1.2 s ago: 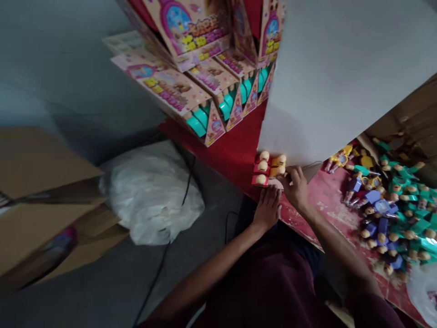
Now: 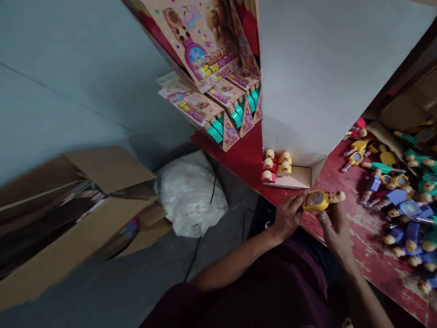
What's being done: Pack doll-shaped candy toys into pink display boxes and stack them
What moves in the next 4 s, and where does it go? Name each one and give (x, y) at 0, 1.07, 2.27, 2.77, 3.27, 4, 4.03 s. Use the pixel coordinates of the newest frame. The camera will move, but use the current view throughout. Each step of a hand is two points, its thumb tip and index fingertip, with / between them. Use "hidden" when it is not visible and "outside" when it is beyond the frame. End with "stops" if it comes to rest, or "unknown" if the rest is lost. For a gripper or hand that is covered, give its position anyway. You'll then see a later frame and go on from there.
open display box with white lid: (300, 123) (299, 129) (306, 125) (242, 113) (241, 119) hidden hidden
yellow doll candy toy: (318, 200) (283, 189) (278, 179) (250, 176) stops
red doll candy toy: hidden hidden hidden hidden (322, 146) (282, 168) (281, 169)
left hand: (303, 205)/(307, 191) (271, 144)/(273, 136) (273, 144)/(273, 151) (229, 145)/(225, 150) (225, 144)/(224, 149) unknown
right hand: (320, 211)/(322, 198) (300, 196)/(293, 187) (289, 184)/(288, 180) (319, 168)/(318, 166) (315, 149)/(319, 142) (286, 174)/(284, 164) (284, 173)/(281, 164)

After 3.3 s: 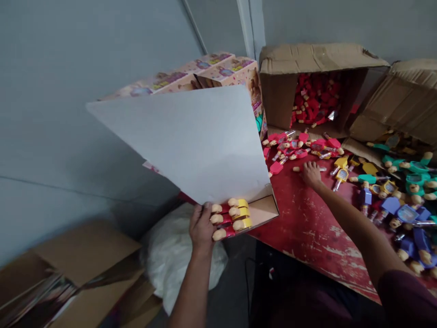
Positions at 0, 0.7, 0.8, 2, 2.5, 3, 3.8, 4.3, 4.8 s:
open display box with white lid: (222, 173) hidden hidden (212, 166) (210, 173) (259, 159) (274, 159) (272, 159) (281, 163)
red doll candy toy: (308, 169) (272, 209) (271, 209) (301, 195) stops
red doll candy toy: hidden hidden hidden hidden (283, 180) (331, 207) (288, 208) (286, 203) (303, 204)
right hand: (302, 173)/(304, 166) (276, 215)/(272, 205) (274, 214)/(269, 205) (279, 198)/(273, 192) (279, 183)/(276, 179) (329, 207)/(331, 192) (293, 211)/(288, 205) (293, 208)/(293, 200) (376, 213)/(384, 219)

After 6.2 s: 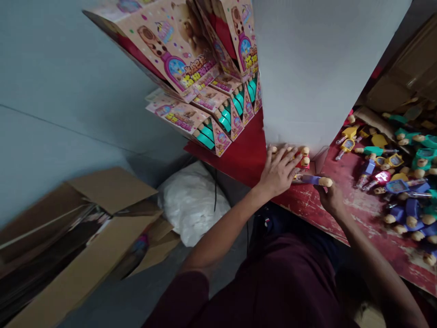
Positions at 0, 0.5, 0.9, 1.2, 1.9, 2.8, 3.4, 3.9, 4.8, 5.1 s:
purple doll candy toy: (313, 180) (307, 195) (306, 178) (303, 187) (323, 198) stops
clear candy tube with yellow cap: hidden hidden hidden hidden (306, 199) (324, 210) (328, 219) (323, 217) (327, 215) (327, 216)
left hand: (298, 167)/(305, 154) (296, 168)/(303, 157) (298, 169)/(301, 159) (297, 167)/(300, 158) (304, 201)/(305, 197) (326, 211)/(323, 198) (328, 213)/(328, 199) (327, 215)/(327, 198) (325, 214)/(326, 214) (322, 208)/(320, 209)
right hand: (316, 184)/(316, 176) (316, 199)/(306, 190) (314, 181)/(310, 178) (308, 189)/(308, 188) (326, 197)/(325, 198) (327, 226)/(332, 209) (328, 237)/(335, 212) (323, 233)/(333, 216) (328, 227)/(329, 214) (333, 226)/(327, 215)

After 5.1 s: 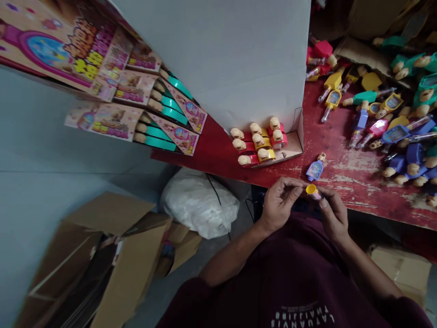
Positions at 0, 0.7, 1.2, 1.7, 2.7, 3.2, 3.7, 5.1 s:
clear candy tube with yellow cap: (314, 192) (311, 194) (311, 205) (310, 204) (306, 192) (304, 194) (315, 199) (302, 186)
left hand: (302, 188)/(302, 189) (308, 194)/(304, 190) (311, 199)/(312, 181) (310, 202)/(312, 182) (312, 202)/(300, 195) (306, 200)/(297, 194) (314, 201)/(305, 193) (315, 185)/(313, 184)
right hand: (321, 201)/(315, 190) (313, 205)/(312, 189) (315, 220)/(317, 197) (313, 221)/(315, 200) (307, 209)/(313, 190) (307, 211)/(311, 190) (314, 211)/(315, 195) (308, 207)/(309, 195)

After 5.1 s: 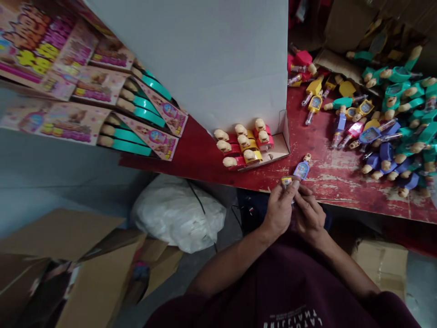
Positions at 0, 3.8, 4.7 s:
purple doll candy toy: (302, 169) (338, 166) (344, 182)
left hand: (299, 182)/(299, 182) (331, 174)/(315, 165) (328, 182)/(303, 157)

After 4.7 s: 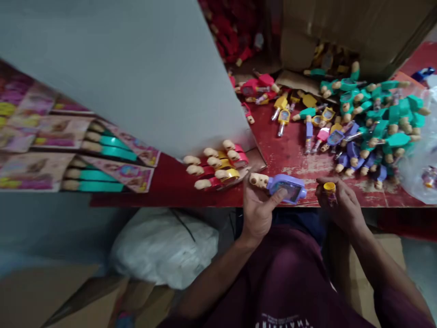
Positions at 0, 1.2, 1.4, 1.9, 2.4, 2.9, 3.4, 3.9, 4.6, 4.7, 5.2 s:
purple doll candy toy: (285, 189) (272, 229) (270, 241) (277, 259) (274, 258) (276, 261) (276, 259) (276, 261) (273, 257) (274, 259) (278, 262)
clear candy tube with yellow cap: (330, 192) (289, 227) (286, 239) (288, 255) (288, 254) (288, 255) (289, 253) (289, 255) (289, 256) (289, 258) (291, 261)
left hand: (285, 189)/(264, 169) (279, 240)/(271, 233) (277, 251)/(271, 246) (279, 268)/(275, 261) (279, 268)/(274, 261) (279, 270)/(275, 262) (279, 268)/(274, 261) (278, 271)/(275, 261) (283, 265)/(275, 258) (283, 268)/(275, 261) (282, 275)/(275, 266)
right hand: (332, 188)/(319, 184) (288, 234)/(283, 227) (285, 246)/(285, 244) (285, 262)/(283, 260) (284, 261)/(283, 262) (284, 262)/(283, 261) (282, 260)/(281, 263) (281, 262)/(282, 265) (290, 264)/(283, 253) (290, 266)/(284, 256) (288, 269)/(284, 262)

